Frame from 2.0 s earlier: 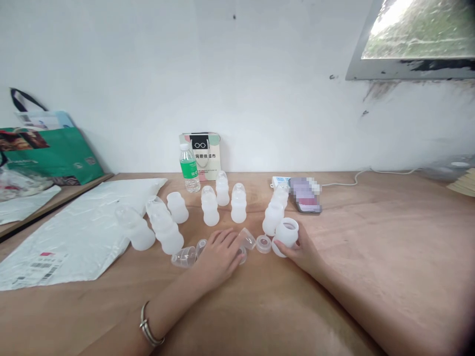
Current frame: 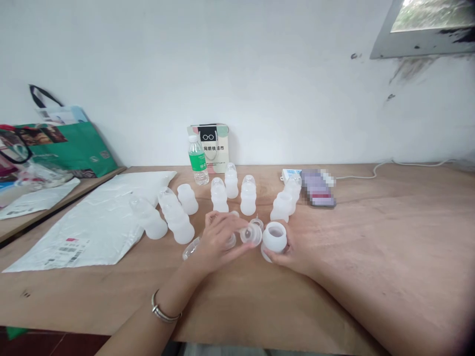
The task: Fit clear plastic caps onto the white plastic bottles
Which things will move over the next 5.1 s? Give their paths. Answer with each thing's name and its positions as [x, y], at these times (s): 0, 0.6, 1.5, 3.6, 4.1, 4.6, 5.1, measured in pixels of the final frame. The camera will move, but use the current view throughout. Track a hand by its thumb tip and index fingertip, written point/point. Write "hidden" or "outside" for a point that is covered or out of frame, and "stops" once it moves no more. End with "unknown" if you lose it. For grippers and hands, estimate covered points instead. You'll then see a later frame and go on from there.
white plastic bottle: hidden [264, 244] [266, 255] hidden hidden [267, 254] [269, 265]
clear nipple ring: [251, 234] [250, 233] [254, 239] hidden hidden [256, 224] [258, 233]
clear plastic cap: [235, 217] [235, 217] [235, 217] [230, 199] [235, 207] [251, 214] [256, 226]
left hand: [251, 246]/[249, 232] [253, 240]/[253, 224] [256, 256]/[252, 230] [231, 201]/[231, 192] [240, 212]/[236, 202] [254, 224]/[247, 199] [269, 249]/[261, 209]

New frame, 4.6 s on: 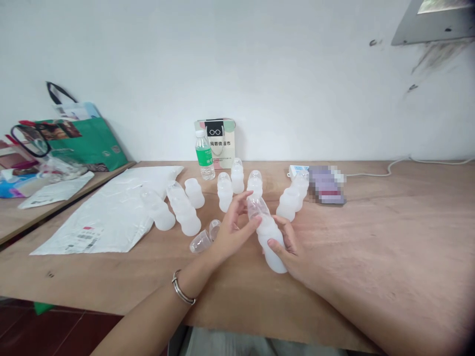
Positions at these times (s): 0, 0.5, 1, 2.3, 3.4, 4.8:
white plastic bottle: [273, 248] [277, 258] [281, 264] hidden [314, 208] [314, 208]
white plastic bottle: [287, 206] [287, 206] [287, 206] [287, 206] [284, 213] [279, 230]
clear nipple ring: [262, 219] [265, 227] [269, 231] hidden [323, 191] [323, 191]
clear plastic cap: [258, 208] [263, 220] [266, 224] hidden [325, 188] [325, 188]
left hand: [260, 218]/[254, 193] [275, 243]/[268, 204] [282, 255]/[269, 207] [238, 208]/[243, 196] [266, 238]/[266, 232] [263, 230]/[257, 213]
right hand: [269, 239]/[268, 219] [272, 242]/[269, 223] [278, 239]/[267, 230] unknown

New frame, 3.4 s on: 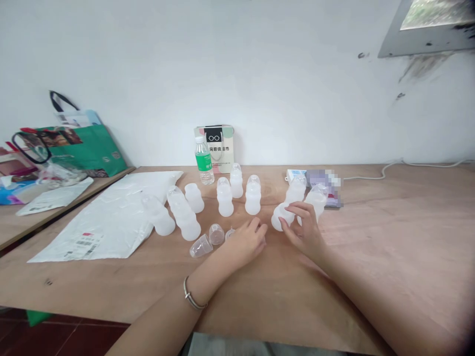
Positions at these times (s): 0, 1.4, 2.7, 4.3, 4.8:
white plastic bottle: [282, 217] [277, 233] [282, 243] [281, 242] [280, 236]
clear nipple ring: [262, 227] [252, 222] [266, 222] [267, 213] [268, 212]
clear plastic cap: [216, 234] [216, 234] [216, 234] [216, 234] [221, 216]
left hand: [265, 241]/[265, 235] [261, 233]/[255, 216] [251, 220]/[243, 190] [232, 213]/[240, 214] [222, 217]/[224, 211]
right hand: [283, 220]/[286, 209] [273, 241]/[272, 219] [275, 251]/[271, 226] [282, 234]/[267, 231] [276, 239]/[273, 218]

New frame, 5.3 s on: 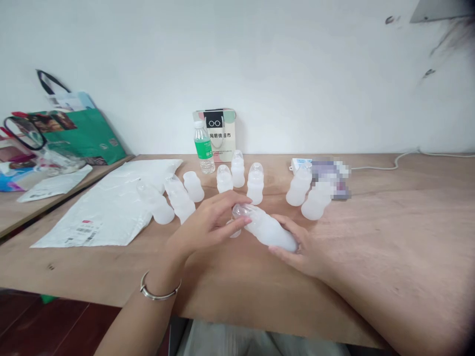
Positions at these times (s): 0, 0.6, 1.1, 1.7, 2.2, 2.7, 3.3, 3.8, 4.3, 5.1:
white plastic bottle: [275, 235] [278, 244] [282, 213] [286, 200] stops
white plastic bottle: [194, 186] [194, 186] [194, 186] [194, 186] [194, 186] [190, 189] [200, 150] [251, 225] [253, 223] [257, 239]
clear nipple ring: [253, 218] [255, 225] [292, 197] [292, 185] stops
clear nipple ring: [235, 231] [235, 231] [235, 231] [233, 227] [264, 229] [270, 224] [272, 229] [283, 215] [263, 206] [267, 213]
clear plastic cap: [243, 213] [247, 222] [294, 193] [294, 181] stops
left hand: [246, 218]/[252, 203] [259, 228]/[257, 215] [239, 208]/[240, 186] [238, 227]/[233, 220] [269, 242]/[269, 222] [196, 178]/[189, 172] [200, 155]/[201, 140] [256, 224]/[257, 216] [265, 237]/[265, 223] [269, 247]/[270, 238]
right hand: [269, 246]/[265, 219] [271, 256]/[265, 227] [276, 218]/[284, 201] [282, 213]/[307, 188] [265, 242]/[262, 214] [268, 235]/[267, 212] [271, 239]/[268, 218] [280, 226]/[279, 208] [262, 214]/[260, 199] [260, 225]/[264, 208]

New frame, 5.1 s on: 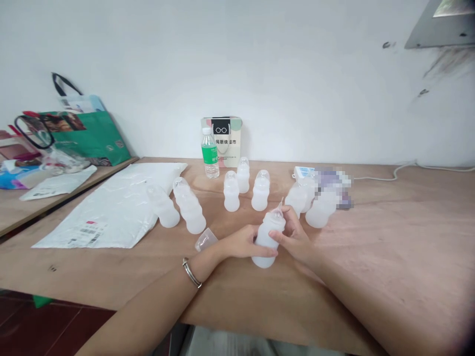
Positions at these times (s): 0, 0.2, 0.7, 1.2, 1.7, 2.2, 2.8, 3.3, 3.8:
white plastic bottle: [267, 245] [262, 237] [255, 224] [269, 245] [274, 256] [278, 252] [269, 245] [266, 247] [261, 242]
clear nipple ring: [275, 220] [266, 211] [254, 200] [280, 225] [281, 222] [284, 225] [272, 227] [269, 230] hidden
clear plastic cap: [206, 240] [206, 240] [206, 240] [206, 240] [206, 240] [206, 240] [214, 255] [268, 208] hidden
left hand: [277, 253]/[277, 245] [273, 244]/[274, 235] [268, 232]/[268, 227] [277, 260]/[278, 247] [284, 263]/[283, 255] [292, 260]/[287, 250] [208, 262]/[211, 250] [268, 222]/[270, 206] [303, 222]/[289, 224]
right hand: [269, 232]/[273, 215] [279, 234]/[275, 205] [301, 228]/[292, 211] [278, 237]/[270, 216] [281, 227]/[265, 220] [280, 230]/[269, 220] [264, 238]/[269, 219] [263, 243]/[259, 228] [252, 252]/[250, 235]

